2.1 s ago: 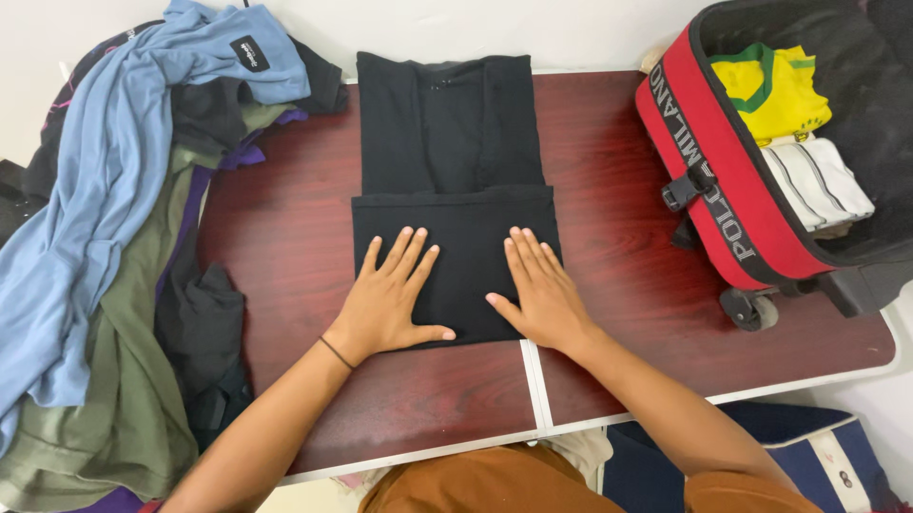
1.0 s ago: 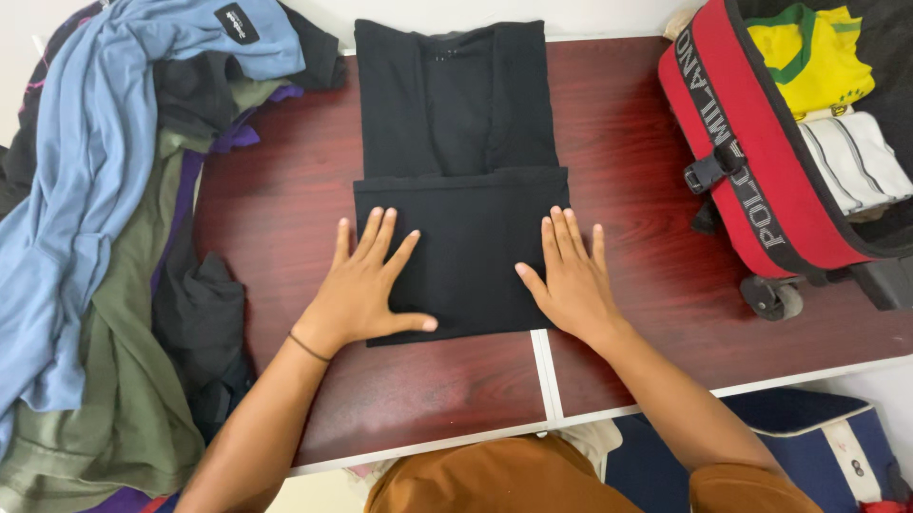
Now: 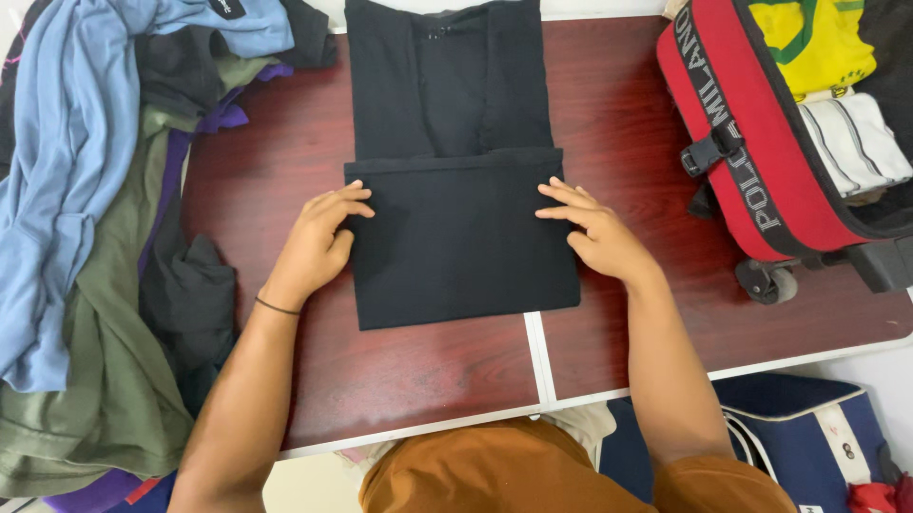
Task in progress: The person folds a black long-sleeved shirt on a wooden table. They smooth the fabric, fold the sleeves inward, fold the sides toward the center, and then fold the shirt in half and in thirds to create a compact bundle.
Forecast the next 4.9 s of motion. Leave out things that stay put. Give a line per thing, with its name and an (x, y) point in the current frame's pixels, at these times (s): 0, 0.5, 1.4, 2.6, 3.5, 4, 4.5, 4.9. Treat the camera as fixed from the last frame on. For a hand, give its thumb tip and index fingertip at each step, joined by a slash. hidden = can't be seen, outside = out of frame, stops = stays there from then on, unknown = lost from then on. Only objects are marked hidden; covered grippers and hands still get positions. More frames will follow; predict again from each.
black long-sleeved shirt: (454, 164) (453, 169) (460, 166) (465, 143) stops
left hand: (341, 233)/(368, 214) (351, 248)/(378, 232) (354, 210)/(359, 188) (382, 109)/(355, 122) (367, 149)/(354, 108) (440, 162)/(422, 114) (442, 160)/(412, 110) (441, 159)/(413, 109)
right hand: (578, 238)/(535, 216) (573, 245)/(533, 222) (594, 179)/(579, 175) (561, 119)/(566, 131) (551, 139)/(572, 114) (489, 154)/(518, 110) (494, 150)/(533, 110) (493, 149)/(530, 108)

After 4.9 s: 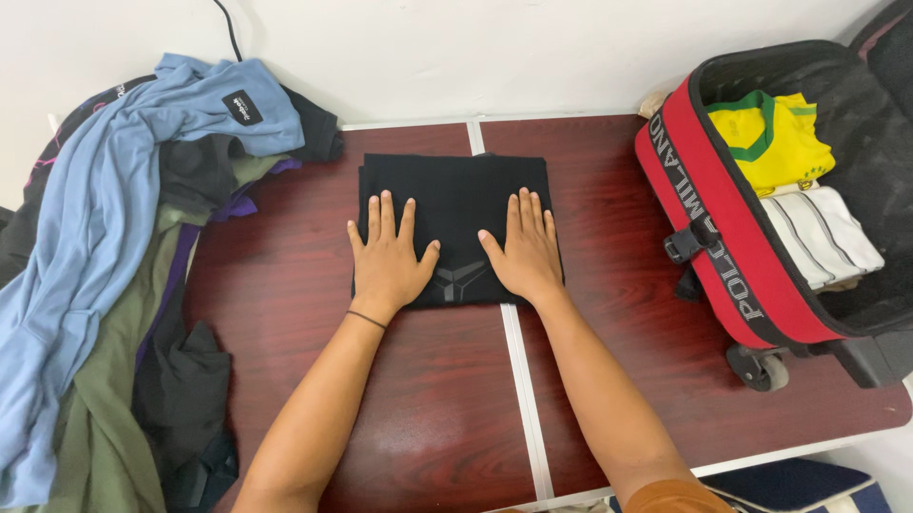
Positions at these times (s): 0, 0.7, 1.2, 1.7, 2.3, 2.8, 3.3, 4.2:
left hand: (435, 245)/(408, 199) (434, 245)/(409, 200) (437, 242)/(409, 201) (442, 201)/(445, 162) (446, 256)/(433, 215) (415, 286)/(391, 239) (435, 256)/(422, 217) (435, 205)/(421, 169)
right hand: (484, 233)/(518, 194) (483, 235)/(517, 194) (484, 233)/(516, 194) (468, 197)/(478, 164) (470, 238)/(483, 202) (502, 271)/(517, 225) (467, 258)/(475, 217) (464, 197)/(473, 162)

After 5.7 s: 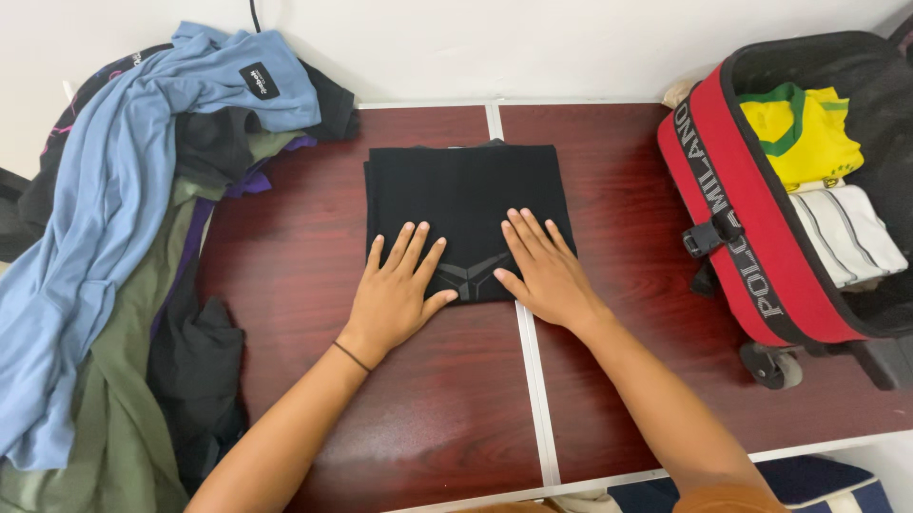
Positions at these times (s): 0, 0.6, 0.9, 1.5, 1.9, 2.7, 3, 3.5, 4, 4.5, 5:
black long-sleeved shirt: (468, 222) (468, 222) (468, 222) (469, 228) (465, 216) (457, 217) (455, 214) (449, 197) (453, 191) (455, 204) (456, 203)
left hand: (457, 295)/(439, 239) (433, 299)/(412, 241) (433, 253)/(415, 212) (385, 162)/(366, 153) (364, 153)/(350, 147) (367, 205)/(343, 222) (369, 215)/(356, 229) (373, 222)/(345, 236) (365, 208)/(357, 235) (370, 225)/(350, 234) (370, 154)/(359, 164)
right hand: (496, 273)/(506, 223) (513, 290)/(516, 231) (480, 251)/(486, 208) (542, 156)/(552, 149) (547, 139)/(555, 133) (539, 160)/(551, 156) (542, 185)/(548, 192) (550, 194)/(551, 208) (553, 196)/(557, 203) (549, 196)/(555, 206) (545, 146)/(550, 154)

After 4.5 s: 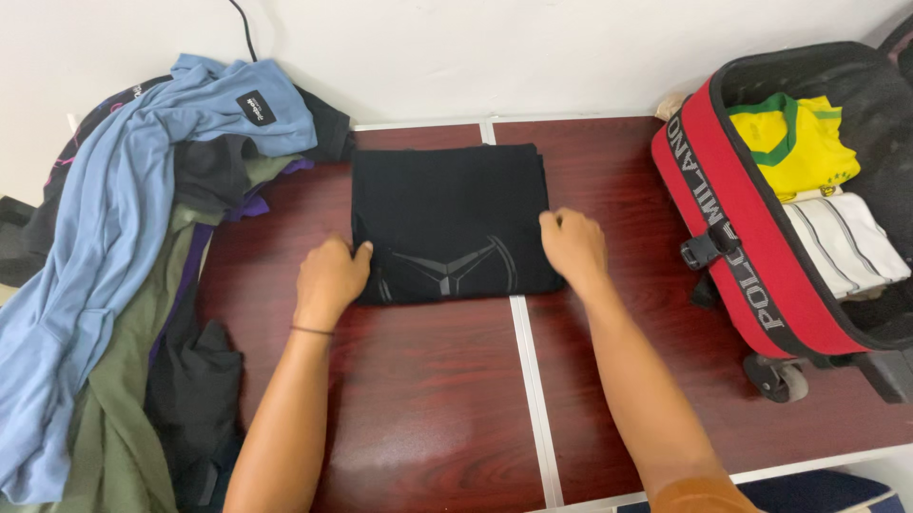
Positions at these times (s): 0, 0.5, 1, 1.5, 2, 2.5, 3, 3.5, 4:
black long-sleeved shirt: (452, 224) (454, 222) (460, 222) (455, 220) (451, 203) (451, 191) stops
left hand: (368, 246)/(349, 255) (368, 176)/(357, 186) (373, 174)/(364, 183) (376, 197)/(350, 208) (368, 190)/(343, 207) (378, 203)/(359, 212) (432, 222)/(421, 187) (412, 238)/(385, 201) (415, 246)/(393, 208)
right hand: (546, 214)/(553, 223) (542, 163)/(547, 171) (548, 166)/(554, 175) (540, 187)/(553, 198) (539, 183)/(549, 194) (543, 197)/(549, 203) (457, 229)/(462, 191) (511, 226)/(533, 189) (513, 225)/(534, 191)

